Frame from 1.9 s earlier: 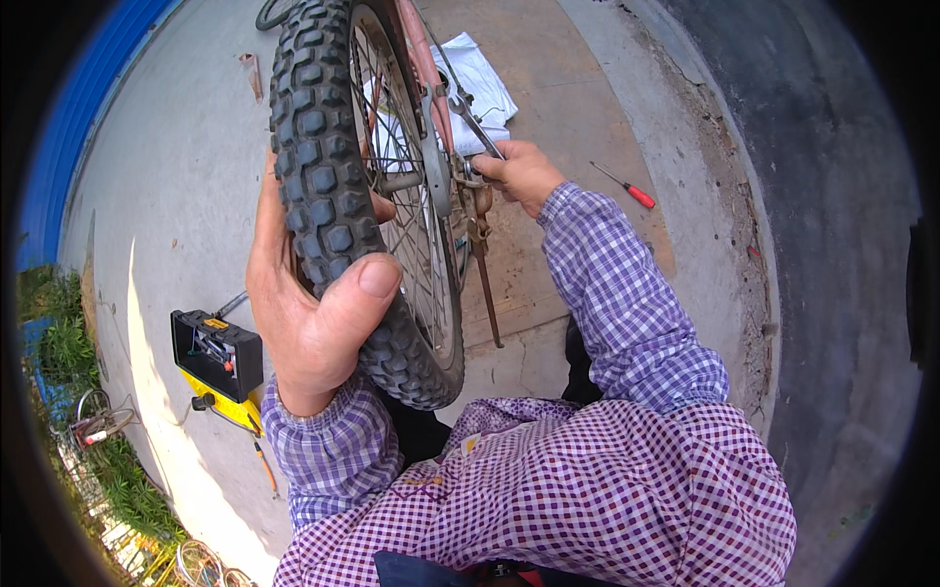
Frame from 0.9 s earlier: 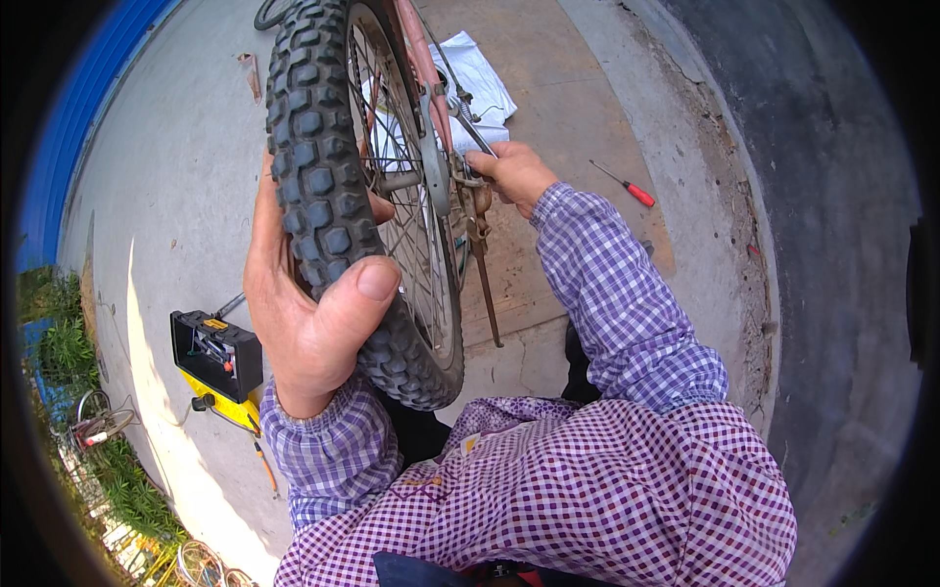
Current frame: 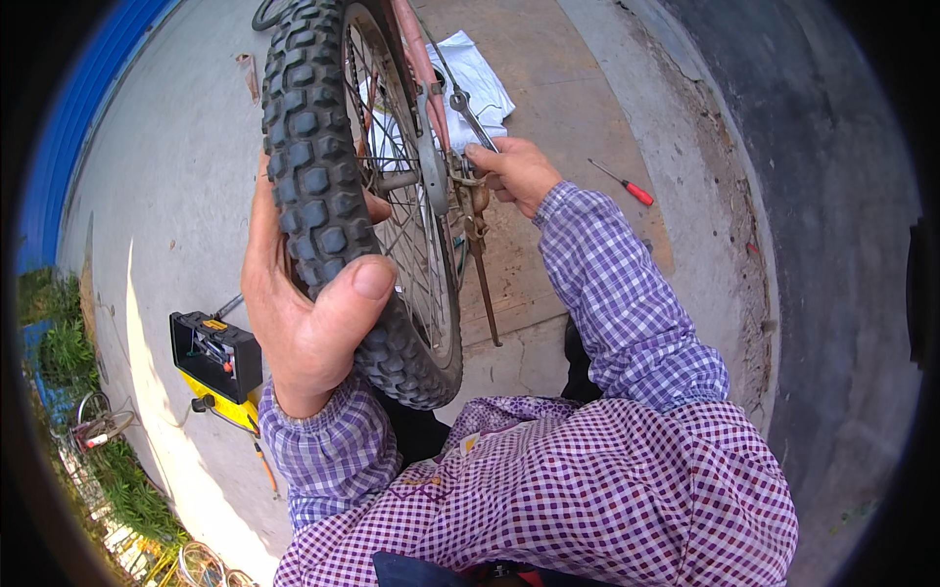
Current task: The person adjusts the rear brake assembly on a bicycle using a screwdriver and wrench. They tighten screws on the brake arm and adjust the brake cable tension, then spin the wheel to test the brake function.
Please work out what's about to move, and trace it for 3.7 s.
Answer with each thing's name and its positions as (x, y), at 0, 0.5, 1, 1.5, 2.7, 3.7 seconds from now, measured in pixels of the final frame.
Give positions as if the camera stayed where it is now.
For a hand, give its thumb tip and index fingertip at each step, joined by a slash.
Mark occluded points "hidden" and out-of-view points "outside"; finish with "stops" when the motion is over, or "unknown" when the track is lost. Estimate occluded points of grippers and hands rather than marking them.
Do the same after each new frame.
large silver open-end wrench: (477, 126) (484, 122) (518, 118) (612, 161) (643, 141) (566, 521)
left hand: (390, 263)/(321, 151) (398, 251)/(322, 144) (398, 249)/(337, 162) (360, 345)/(324, 161) (208, 359)/(262, 188) (579, 541)/(599, 496)
right hand: (468, 155)/(471, 165) (474, 155)/(475, 158) (514, 144)/(510, 145) (596, 179)/(604, 183) (637, 154)/(636, 159) (599, 530)/(568, 535)

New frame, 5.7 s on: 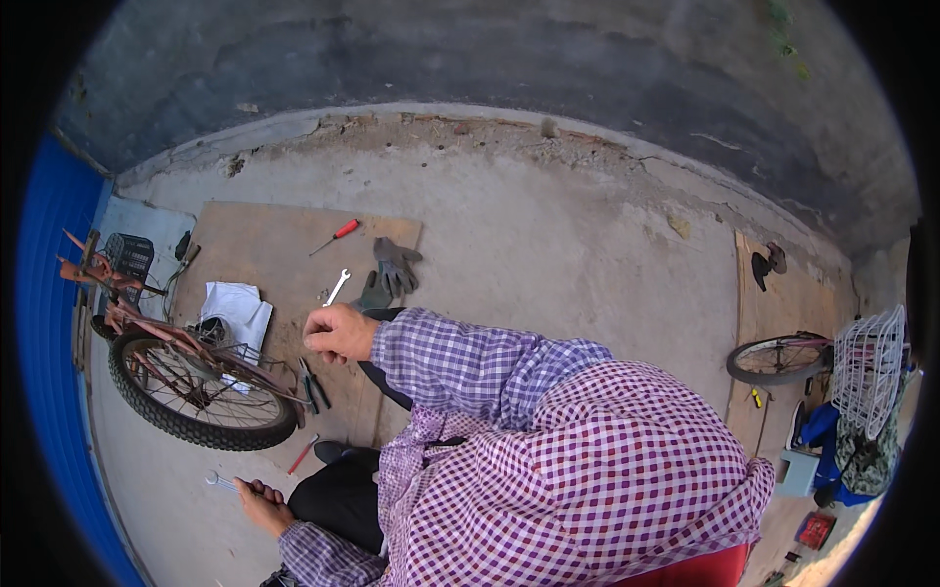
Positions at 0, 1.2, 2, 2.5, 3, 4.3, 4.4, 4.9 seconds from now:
right hand: (306, 342)/(309, 344) (300, 351)/(301, 351) (302, 355)/(303, 356) (304, 355)/(306, 356) (301, 353)/(297, 353) (294, 359)/(293, 359) (295, 360)/(295, 359) (302, 363)/(301, 361)

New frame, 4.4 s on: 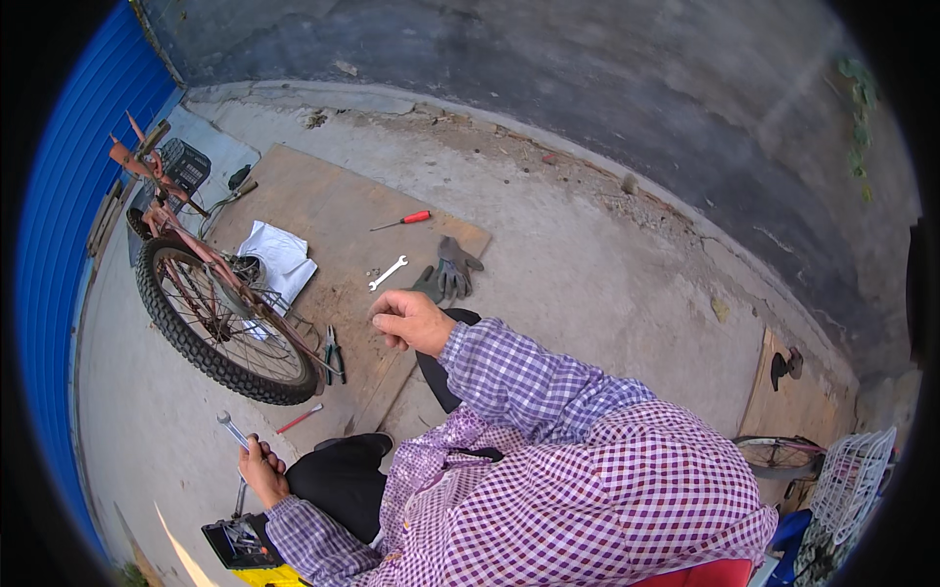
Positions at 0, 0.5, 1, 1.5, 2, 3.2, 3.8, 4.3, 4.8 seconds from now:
large silver open-end wrench: (239, 436) (242, 434) (241, 438) (242, 437) (245, 447) (239, 487) (242, 497) (237, 511) (241, 528)
small metal axle nut: hidden hidden hidden hidden hidden (347, 392) (348, 404) (333, 415) hidden
left hand: (247, 434)/(254, 436) (249, 436)/(257, 435) (250, 438)/(256, 438) (253, 439)/(258, 441) (254, 447)/(260, 454) (250, 490)/(253, 484) (252, 500)/(254, 493) (249, 514)/(249, 507) (252, 533)/(257, 530)
right hand: (376, 322)/(373, 321) (382, 326)/(378, 326) (381, 327)/(378, 328) (381, 327)/(377, 328) (375, 330)/(372, 330) (348, 389)/(347, 387) (345, 400)/(345, 396) (333, 416)/(333, 412) (328, 409)/(330, 406)

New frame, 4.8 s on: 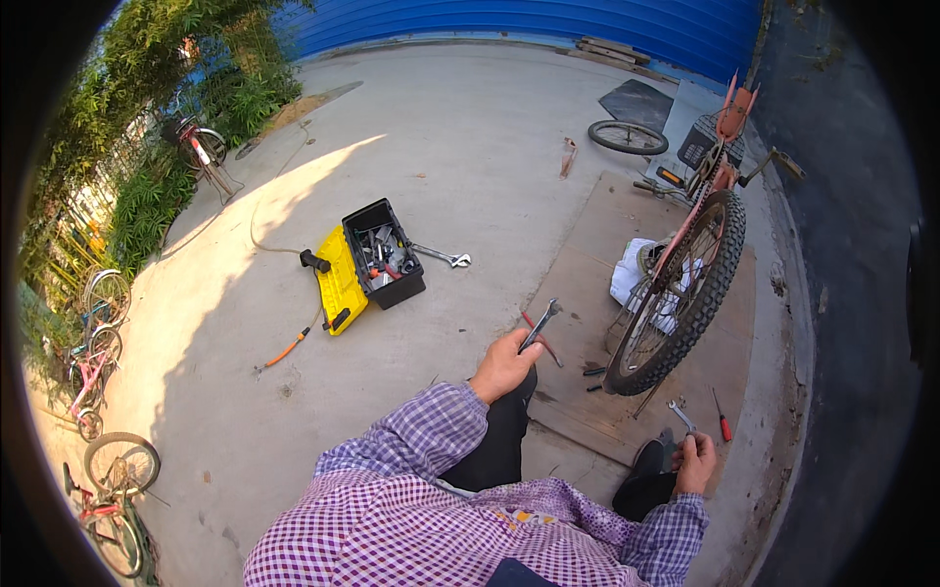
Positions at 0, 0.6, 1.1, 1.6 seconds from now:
large silver open-end wrench: (538, 327) (437, 340) (464, 346) (488, 355)
left hand: (539, 346)/(536, 347) (444, 353)/(437, 358) (474, 363)/(468, 368) (496, 372)/(490, 377)
right hand: (691, 438)/(689, 436) (679, 438)/(675, 439) (685, 465)/(681, 462) (691, 476)/(687, 472)

